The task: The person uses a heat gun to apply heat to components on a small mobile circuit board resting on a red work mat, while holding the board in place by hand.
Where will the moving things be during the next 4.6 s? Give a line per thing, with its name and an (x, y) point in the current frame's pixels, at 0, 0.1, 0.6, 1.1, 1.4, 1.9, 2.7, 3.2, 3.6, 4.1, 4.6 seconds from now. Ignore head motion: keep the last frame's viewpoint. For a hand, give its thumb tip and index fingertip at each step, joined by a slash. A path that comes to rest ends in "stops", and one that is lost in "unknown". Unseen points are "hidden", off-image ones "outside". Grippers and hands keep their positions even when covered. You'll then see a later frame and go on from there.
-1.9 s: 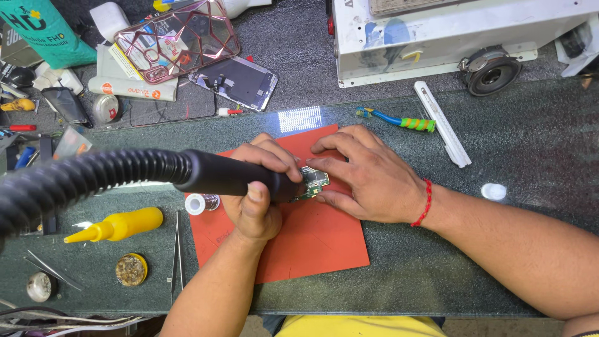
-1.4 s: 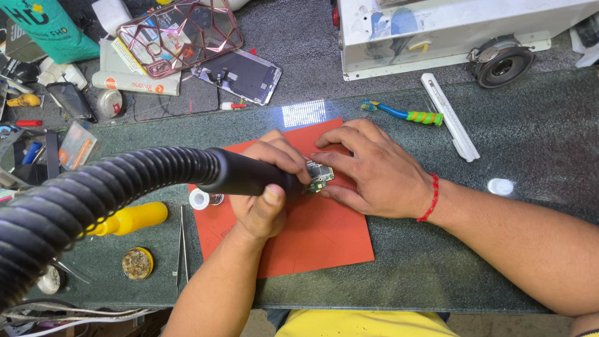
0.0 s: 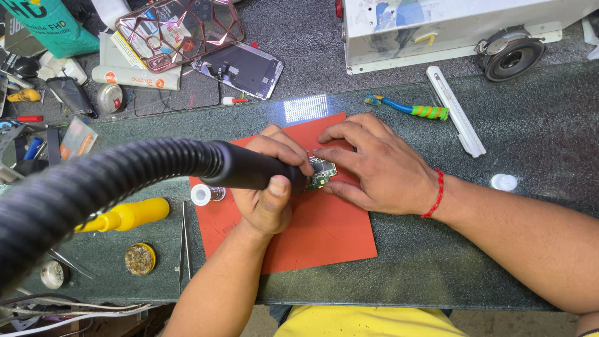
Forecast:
left hand: (285, 182)/(297, 160) (284, 182)/(296, 162) (275, 172)/(288, 152) (279, 175)/(288, 154) (281, 178)/(290, 157) (283, 181)/(296, 161) (285, 182)/(295, 158) (290, 176)/(296, 157) (286, 178)/(295, 159) (291, 184)/(300, 162) (295, 184)/(301, 164)

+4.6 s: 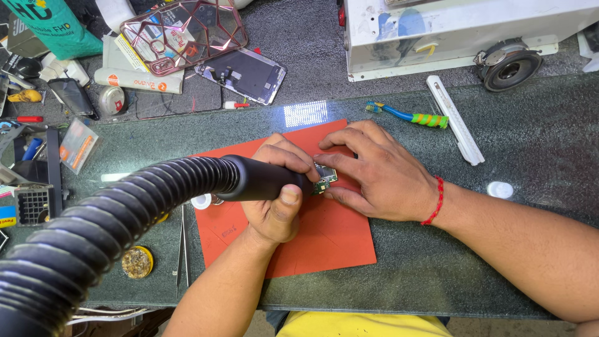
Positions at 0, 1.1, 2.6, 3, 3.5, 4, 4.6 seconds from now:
black heat gun with hose: (262, 181) (255, 188) (248, 191) (244, 192) (259, 186) (251, 190) (247, 182)
left hand: (298, 189)/(303, 169) (292, 194)/(301, 171) (282, 196)/(293, 166) (281, 201)/(295, 170) (290, 197)/(303, 171) (285, 201)/(300, 170) (278, 192)/(294, 165)
right hand: (334, 198)/(320, 162) (332, 197)/(322, 163) (332, 197)/(333, 159) (339, 196)/(327, 173) stops

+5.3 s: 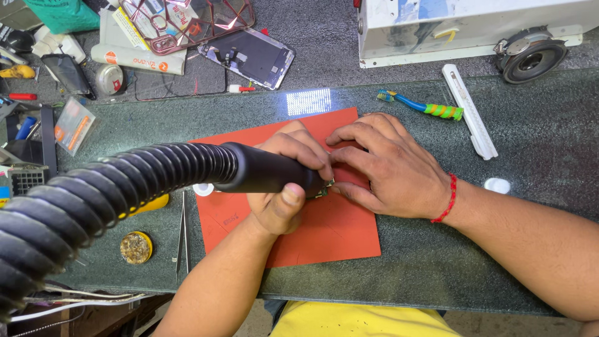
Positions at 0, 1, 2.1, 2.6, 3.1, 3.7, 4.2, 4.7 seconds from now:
black heat gun with hose: (267, 171) (255, 166) (260, 134) (279, 145) (260, 138) (247, 136) (259, 130) (258, 126)
left hand: (299, 190)/(315, 165) (286, 181)/(305, 155) (287, 153)/(306, 157) (280, 150)/(300, 155) (282, 148)/(304, 155) (270, 145)/(293, 152) (273, 147)/(298, 152) (277, 135)/(300, 152)
right hand: (338, 191)/(334, 160) (340, 194)/(333, 163) (330, 183)/(330, 148) (331, 186)/(330, 153) (332, 182)/(327, 149) stops

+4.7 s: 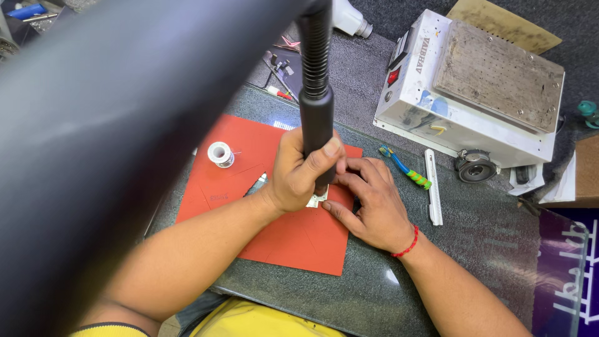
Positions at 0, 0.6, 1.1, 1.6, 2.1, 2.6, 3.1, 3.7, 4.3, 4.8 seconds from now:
black heat gun with hose: (317, 131) (313, 130) (308, 138) (317, 152) (308, 130) (319, 147) (300, 128) (303, 143) (307, 148) (303, 143)
left hand: (334, 142)/(333, 165) (329, 139)/(330, 159) (325, 147)/(331, 164) (335, 144)/(330, 168) (326, 140)/(329, 160) (330, 148)/(331, 167) (322, 138)/(328, 151) (323, 157)/(330, 157) (328, 165)/(332, 164) (322, 157)/(328, 160)

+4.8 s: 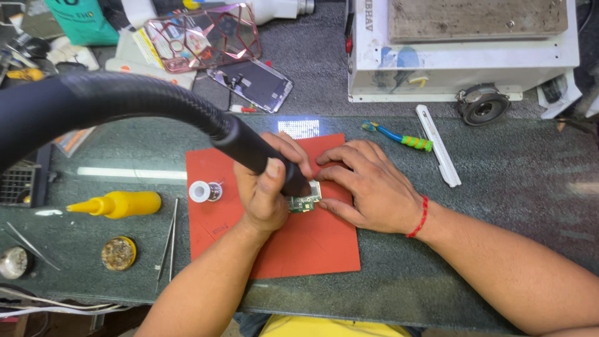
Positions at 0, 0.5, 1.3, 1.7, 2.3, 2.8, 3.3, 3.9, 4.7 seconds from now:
black heat gun with hose: (256, 154) (256, 160) (257, 170) (257, 162) (257, 167) (261, 169) (256, 166) (258, 166) (267, 179)
left hand: (276, 164)/(294, 158) (276, 167)/(295, 159) (281, 181)/(299, 166) (277, 175)/(293, 162) (281, 177)/(297, 162) (284, 185)/(305, 171) (277, 178)/(293, 165) (281, 179)/(299, 166) (291, 195)/(305, 177)

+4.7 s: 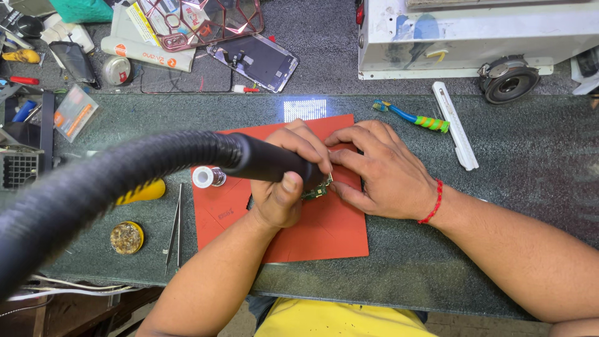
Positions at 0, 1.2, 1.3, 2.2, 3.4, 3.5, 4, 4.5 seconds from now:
black heat gun with hose: (271, 163) (262, 150) (255, 144) (250, 147) (252, 143) (258, 138) (253, 136) (262, 129)
left hand: (297, 181)/(312, 160) (291, 166)/(309, 149) (281, 157)/(300, 143) (280, 159)/(297, 142) (273, 158)/(298, 145) (279, 152)/(301, 142) (279, 146)/(294, 135) (284, 147)/(301, 145)
right hand: (339, 188)/(330, 162) (336, 189)/(328, 159) (337, 187)/(324, 156) (334, 188)/(326, 157) outside outside (330, 190)/(328, 146) (327, 178)/(326, 145)

